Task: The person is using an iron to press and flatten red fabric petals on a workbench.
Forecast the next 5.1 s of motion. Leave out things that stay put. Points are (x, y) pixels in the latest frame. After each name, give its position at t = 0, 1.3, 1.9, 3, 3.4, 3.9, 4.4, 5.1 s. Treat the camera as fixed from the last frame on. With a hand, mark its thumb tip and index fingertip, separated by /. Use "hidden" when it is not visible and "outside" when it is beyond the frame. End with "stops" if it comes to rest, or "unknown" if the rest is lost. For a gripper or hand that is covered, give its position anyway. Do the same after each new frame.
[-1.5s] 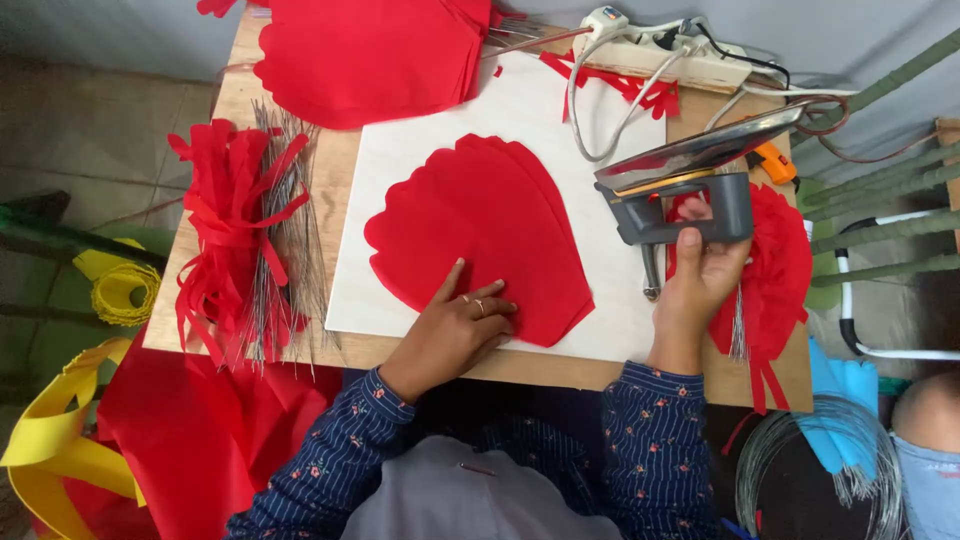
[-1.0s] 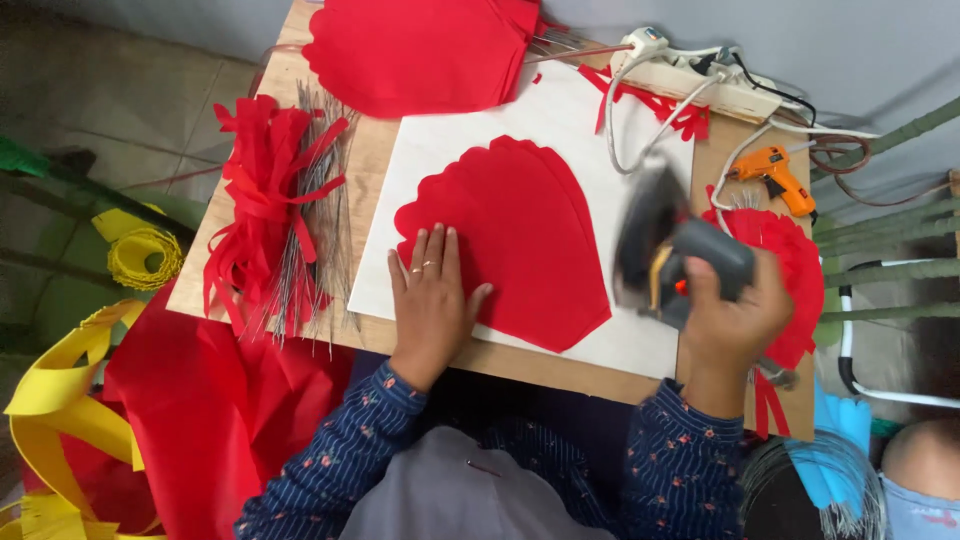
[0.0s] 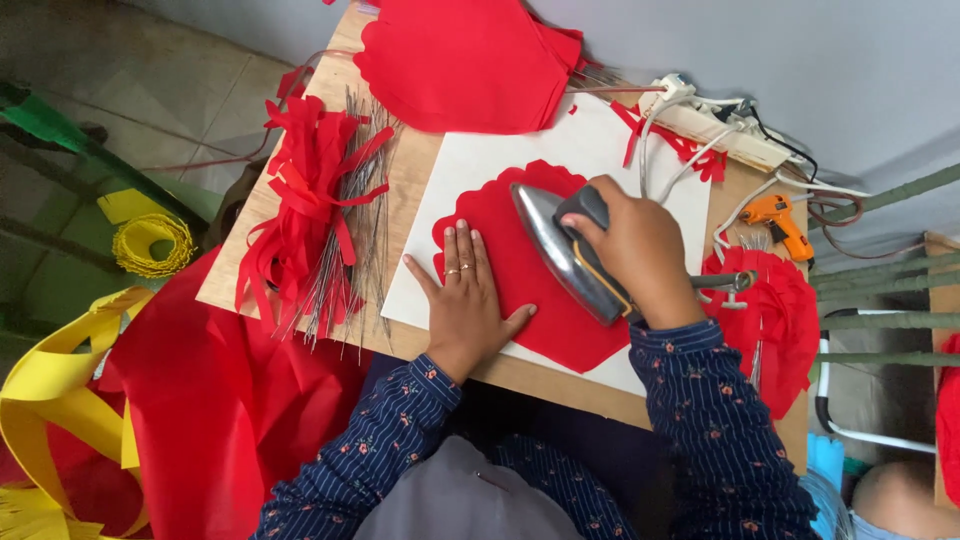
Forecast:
grey clothes iron: (578, 252) (610, 249) (617, 298) (742, 241) stops
left hand: (532, 304)/(477, 234) (498, 301)/(476, 234) (499, 301)/(476, 234) (573, 368)/(578, 354) (576, 362)/(579, 354) (548, 290)/(549, 283) (586, 347)/(583, 345) (569, 362)/(570, 329)
right hand: (570, 221)/(586, 192) (603, 215)/(628, 192) (609, 269)/(635, 243) (754, 261)/(764, 263) (776, 333)/(807, 345) (654, 329)/(652, 320) (619, 315)/(632, 296) (589, 312)/(588, 302)

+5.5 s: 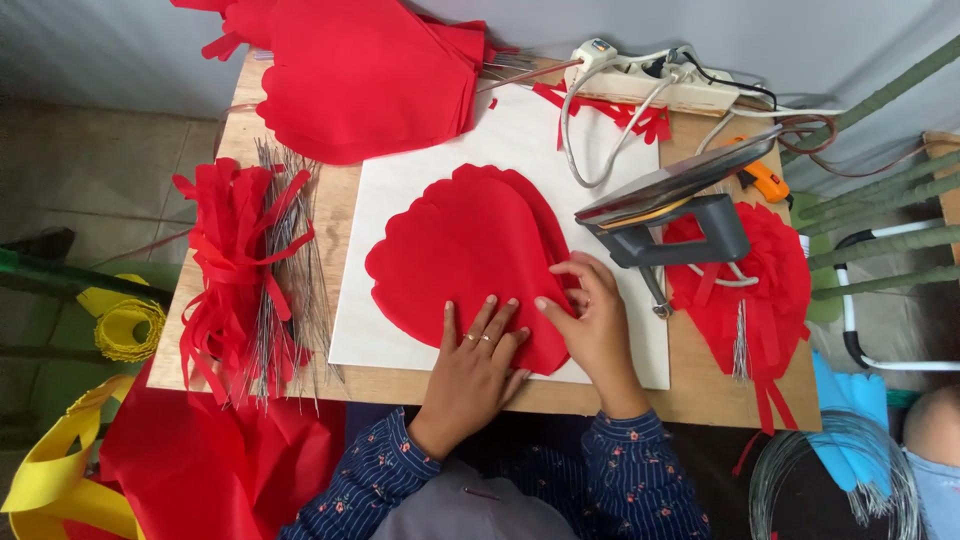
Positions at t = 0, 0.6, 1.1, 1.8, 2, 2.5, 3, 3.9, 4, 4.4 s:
stack of red fabric petals: (471, 264) (487, 255) (480, 237) stops
stack of red fabric petals: (370, 78) (370, 78) (370, 78) (359, 68) (361, 68) (330, 37) (489, 268) (536, 373) (539, 371) (536, 359)
left hand: (530, 370)/(524, 335) (496, 346)/(479, 279) (490, 361)/(473, 291) (488, 115)/(440, 84) (444, 103)/(429, 76) (340, 38)/(350, 21) (527, 357)/(547, 332) (379, 340)/(448, 323) (398, 327)/(473, 337) (479, 342)/(486, 330)
right hand: (542, 299)/(555, 265) (573, 274)/(586, 251) (561, 317)/(590, 271) (575, 328)/(613, 285) (575, 327)/(613, 284) (591, 334)/(616, 297) (636, 352)/(559, 311) (640, 425)/(640, 367) (650, 414)/(644, 370) (617, 412)/(624, 366)

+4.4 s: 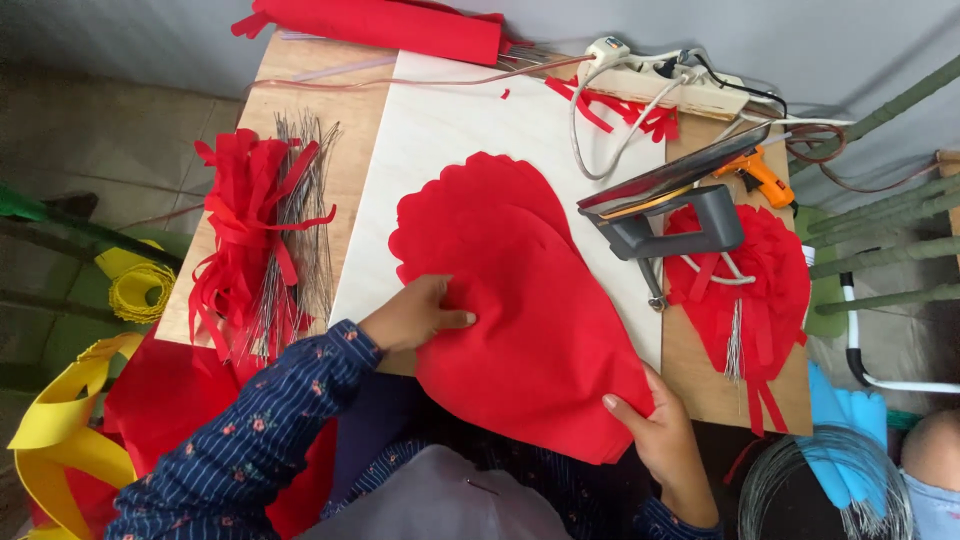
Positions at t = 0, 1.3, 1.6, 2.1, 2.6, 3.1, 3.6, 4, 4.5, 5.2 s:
stack of red fabric petals: (531, 339) (522, 304) (519, 304) (529, 317) (493, 265) (487, 258) stops
bundle of red strips and wires: (259, 240) (259, 240) (259, 240) (259, 240) (259, 240) (252, 229) (265, 231) (268, 230) (283, 221) (255, 231)
left hand: (475, 316)/(484, 305) (457, 289)/(453, 263) (459, 287)/(458, 269) (442, 301)/(480, 300) (413, 211)/(426, 152) (285, 188)/(165, 174) (325, 232)/(224, 188) (310, 237)/(264, 211) (308, 228)/(287, 210) (281, 210)/(265, 210)
right hand: (606, 396)/(617, 353) (589, 327)/(611, 300) (590, 331)/(599, 316) (587, 338)/(610, 314) (588, 296)/(592, 241) (550, 280)/(573, 225) (547, 294)/(576, 230) (551, 317)/(574, 261) (386, 336)/(382, 276) (281, 231)/(283, 232)

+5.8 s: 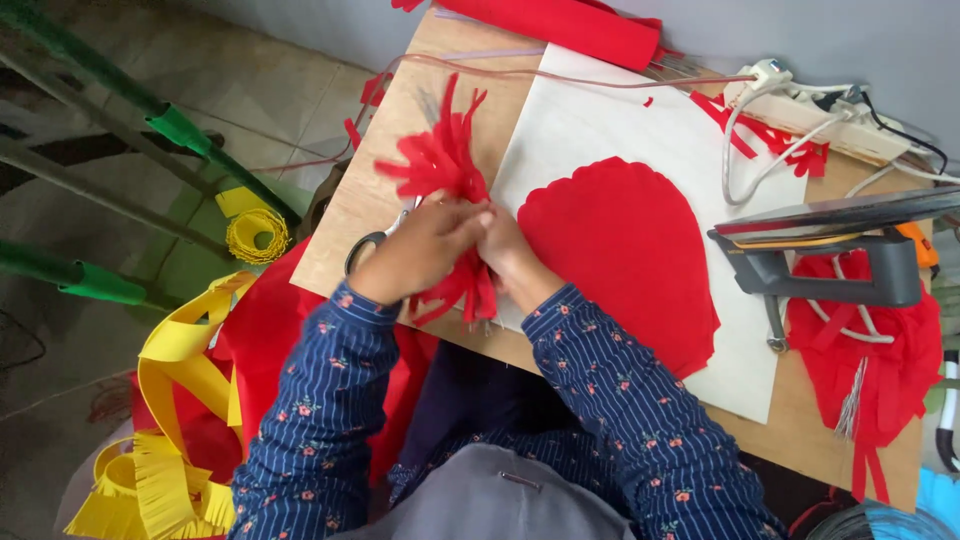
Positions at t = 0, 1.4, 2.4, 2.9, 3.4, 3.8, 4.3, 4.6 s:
bundle of red strips and wires: (453, 218) (662, 276) (649, 241) (625, 261) (624, 279) stops
left hand: (486, 218)/(495, 225) (324, 163)/(322, 152) (741, 241)/(754, 234) (610, 320)/(651, 261) (604, 283)/(637, 285) (605, 284)/(630, 283) (564, 295)/(596, 269) (547, 285)/(592, 270)
right hand: (455, 212)/(447, 208) (652, 289)/(652, 300) (649, 277)/(655, 277) (631, 350)/(678, 281) (645, 387)/(672, 334) (564, 336)/(627, 280) (586, 325)/(609, 284) (575, 335)/(611, 282)

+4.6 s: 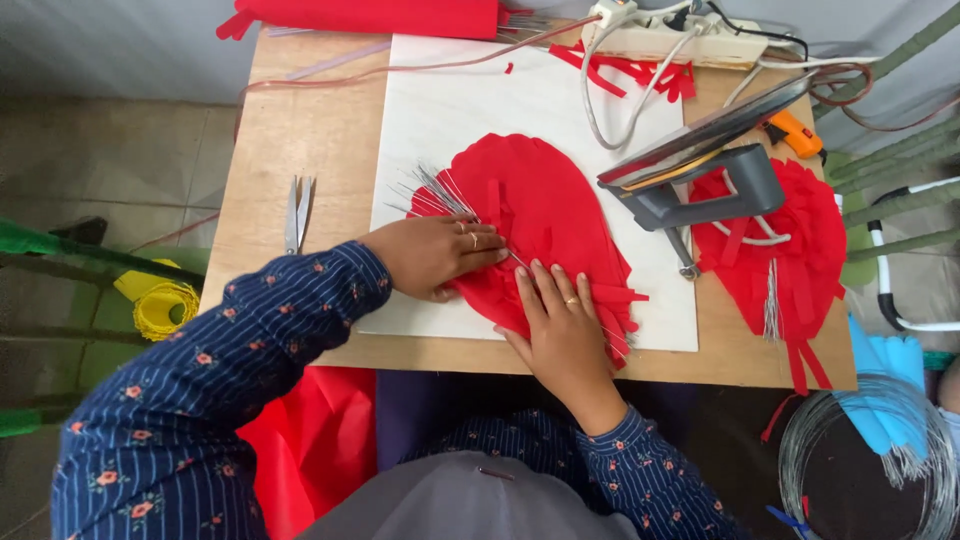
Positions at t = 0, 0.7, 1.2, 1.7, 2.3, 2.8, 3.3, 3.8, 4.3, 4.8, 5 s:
stack of red fabric petals: (528, 237) (531, 235) (533, 234) (531, 233) (527, 227) (529, 229) (520, 237) (528, 258) (636, 346) (853, 468) (894, 476)
bundle of red strips and wires: (519, 262) (517, 270) (523, 259) (523, 259) (526, 260) (519, 263) (521, 277) (527, 297) hidden hidden hidden
left hand: (459, 289)/(499, 260) (473, 263)/(499, 249) (507, 245)/(520, 215) (481, 279)/(498, 245) (483, 262)/(499, 243) (484, 273)/(543, 230) (492, 276)/(503, 276) (508, 308)/(529, 293) (615, 235)/(621, 228) (689, 281)/(720, 263) (703, 302)/(700, 291)
right hand: (499, 330)/(516, 269) (531, 306)/(531, 281) (508, 296)/(507, 268) (517, 294)/(510, 263) (523, 306)/(523, 258) (536, 318)/(561, 237) (553, 320)/(533, 265) (572, 332)/(544, 291) (647, 395)/(651, 350) (855, 519)/(867, 496) (893, 532)/(909, 506)

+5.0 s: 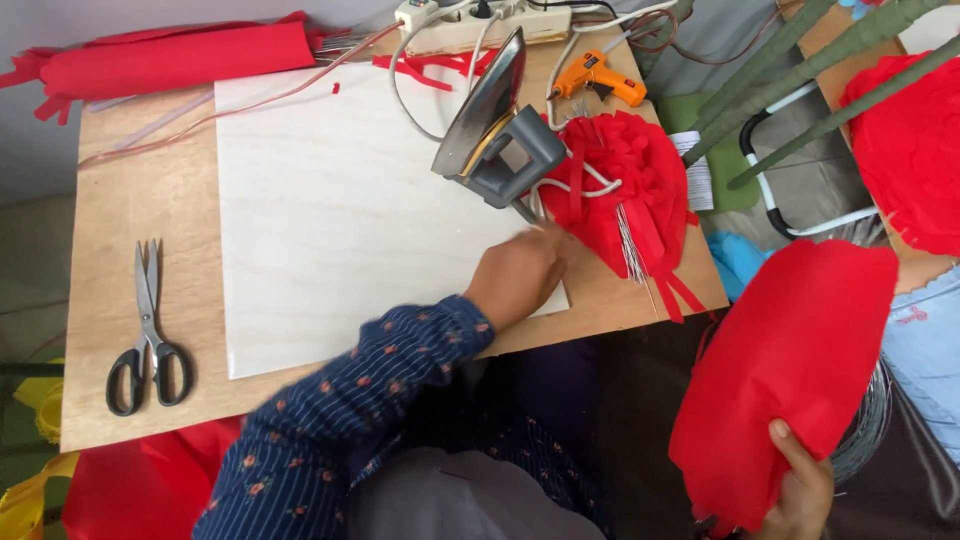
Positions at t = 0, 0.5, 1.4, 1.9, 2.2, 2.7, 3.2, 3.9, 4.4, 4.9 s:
grey clothes iron: (498, 137) (488, 127) (295, 161) stops
stack of red fabric petals: (780, 375) (796, 357) (788, 304) (781, 316) (783, 314) (796, 314) (839, 203) (628, 177) (622, 177) (623, 184)
bundle of red strips and wires: hidden (897, 213) (867, 151) (863, 174) (876, 177) (899, 177) (884, 37) (606, 166) (614, 167) (618, 192)
left hand: (559, 261)/(555, 252) (532, 182)/(519, 157) (363, 220)/(350, 208) (456, 274)/(467, 270) (486, 230)/(507, 223) (623, 185)/(638, 174) (617, 218)/(633, 172) (542, 301)/(542, 232) (607, 273)/(610, 216) (608, 242)/(622, 195)
right hand: (775, 426)/(790, 398) (784, 405)/(802, 373) (773, 360)/(802, 324) (765, 366)/(792, 327) (761, 363)/(786, 332) (775, 359)/(800, 329) (795, 255)/(842, 224) (620, 240)/(630, 178) (607, 257)/(642, 180) (645, 294)/(674, 241)

